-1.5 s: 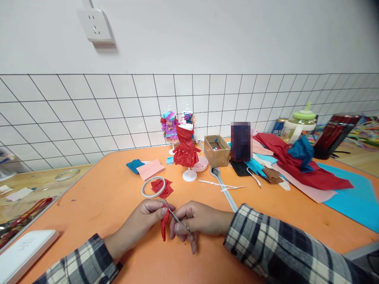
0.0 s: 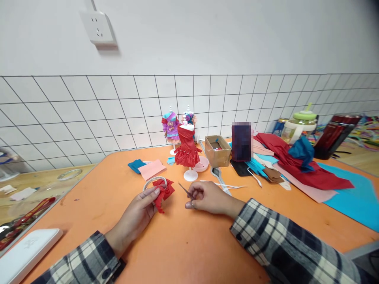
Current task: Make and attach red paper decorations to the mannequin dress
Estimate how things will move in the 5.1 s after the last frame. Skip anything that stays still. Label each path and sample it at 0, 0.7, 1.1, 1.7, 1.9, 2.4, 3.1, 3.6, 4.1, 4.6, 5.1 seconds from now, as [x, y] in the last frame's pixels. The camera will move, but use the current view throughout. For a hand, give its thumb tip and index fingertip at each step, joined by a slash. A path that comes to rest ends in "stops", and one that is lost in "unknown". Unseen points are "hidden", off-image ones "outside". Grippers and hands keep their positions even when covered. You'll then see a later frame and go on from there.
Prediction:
small red paper piece: [160, 200] [166, 213] [171, 214] [169, 207] [169, 203] [171, 199] [180, 205] stops
left hand: [161, 191]/[164, 188] [171, 201]/[172, 206] [174, 200]/[177, 190] [172, 197]/[172, 184] [171, 196]/[170, 183] [168, 204]/[166, 204] [180, 219]/[182, 207] [178, 215]/[178, 206] [178, 214]/[178, 203] [174, 211]/[178, 205] [179, 211]/[178, 207]
right hand: [185, 210]/[190, 200] [179, 210]/[172, 197] [194, 182]/[191, 185] [219, 149]/[216, 147] [192, 197]/[188, 194] [187, 211]/[180, 209] [185, 205]/[185, 208] [187, 221]/[186, 221] [184, 208]/[184, 209] stops

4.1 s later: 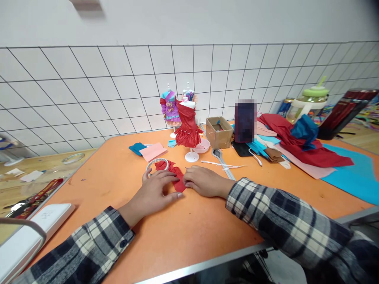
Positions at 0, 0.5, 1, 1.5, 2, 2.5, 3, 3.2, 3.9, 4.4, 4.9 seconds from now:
left hand: [180, 190]/[179, 181] [176, 188]/[179, 183] [180, 188]/[179, 184] [184, 195]/[182, 189] [180, 195]/[181, 196] [183, 192]/[186, 195] [182, 193]/[186, 194] stops

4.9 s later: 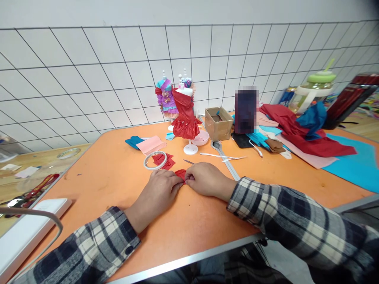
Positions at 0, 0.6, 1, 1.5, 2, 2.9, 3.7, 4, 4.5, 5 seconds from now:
small red paper piece: [181, 175] [182, 176] [181, 176] [184, 177] [184, 181] [184, 182] [177, 180] [180, 181] [181, 179] [176, 181]
left hand: [182, 183]/[183, 185] [181, 182]/[183, 185] [180, 183]/[183, 185] [181, 182]/[184, 186] [181, 182]/[185, 185] [181, 180]/[181, 176] [180, 180]/[180, 173] [177, 180]/[181, 181] [175, 179]/[179, 181] [176, 180]/[179, 184]
right hand: [188, 181]/[187, 182] [190, 180]/[188, 182] [188, 180]/[187, 181] [189, 179]/[186, 180] [189, 179]/[187, 180] [188, 178]/[186, 179] [186, 178]/[186, 178] [185, 179]/[184, 179] [182, 181]/[180, 177] [186, 178]/[184, 176]

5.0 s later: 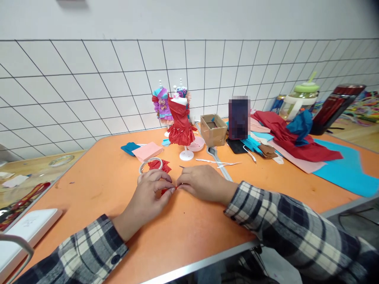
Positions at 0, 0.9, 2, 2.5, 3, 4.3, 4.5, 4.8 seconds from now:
small red paper piece: [172, 189] [176, 190] [182, 200] [182, 197] [175, 192] [177, 192] [177, 192] [176, 188]
left hand: [172, 187]/[175, 191] [173, 189]/[176, 194] [183, 198]/[187, 204] [185, 199]/[186, 207] [179, 190]/[180, 194] [179, 187]/[180, 193] [177, 189]/[179, 193] [175, 186]/[178, 190]
right hand: [182, 185]/[180, 182] [216, 158]/[215, 160] [187, 189]/[175, 183] [183, 195]/[179, 196] [190, 184]/[185, 184] [180, 186]/[182, 187] stops

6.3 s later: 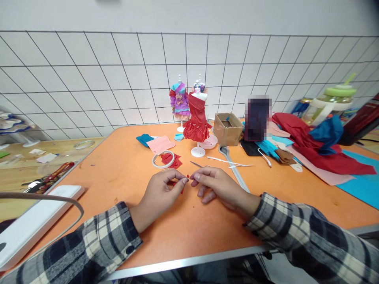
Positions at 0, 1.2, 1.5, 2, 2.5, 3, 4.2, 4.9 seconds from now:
small red paper piece: [185, 182] [190, 200] [184, 196] [184, 191] [188, 186] [192, 184] [192, 186] [200, 149]
left hand: [187, 180]/[186, 186] [191, 204]/[190, 210] [187, 199]/[185, 207] [191, 183]/[188, 193] [191, 181]/[192, 187] [190, 181]/[190, 185] [195, 186]/[193, 187] [177, 133]/[175, 123]
right hand: [192, 177]/[190, 179] [195, 200]/[193, 202] [194, 199]/[195, 199] [194, 180]/[189, 177] [193, 182]/[195, 181] [194, 179]/[192, 172] [193, 181]/[192, 179] [205, 140]/[204, 142]

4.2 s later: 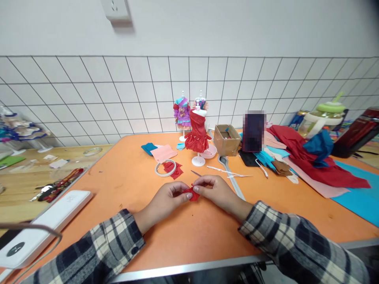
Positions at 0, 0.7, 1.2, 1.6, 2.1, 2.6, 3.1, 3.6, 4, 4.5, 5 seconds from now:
small red paper piece: [192, 194] [201, 156] [198, 146] [199, 144] stops
left hand: [194, 195]/[193, 196] [179, 145]/[177, 136] [196, 130]/[191, 116] [204, 131]/[198, 121] [200, 132]/[200, 129] [200, 133]/[202, 131] [200, 132]/[202, 130] [200, 136]/[200, 129] [199, 130]/[195, 120] [164, 161]/[165, 160] [166, 172]/[167, 172]
right hand: [192, 189]/[192, 188] [204, 152]/[204, 153] [202, 139]/[203, 141] [202, 138]/[203, 140] [202, 138]/[203, 140] [202, 137]/[204, 142] [204, 138]/[204, 139] [204, 137]/[205, 139] [207, 143]/[206, 147] [196, 175]/[194, 176] [181, 187]/[177, 177]

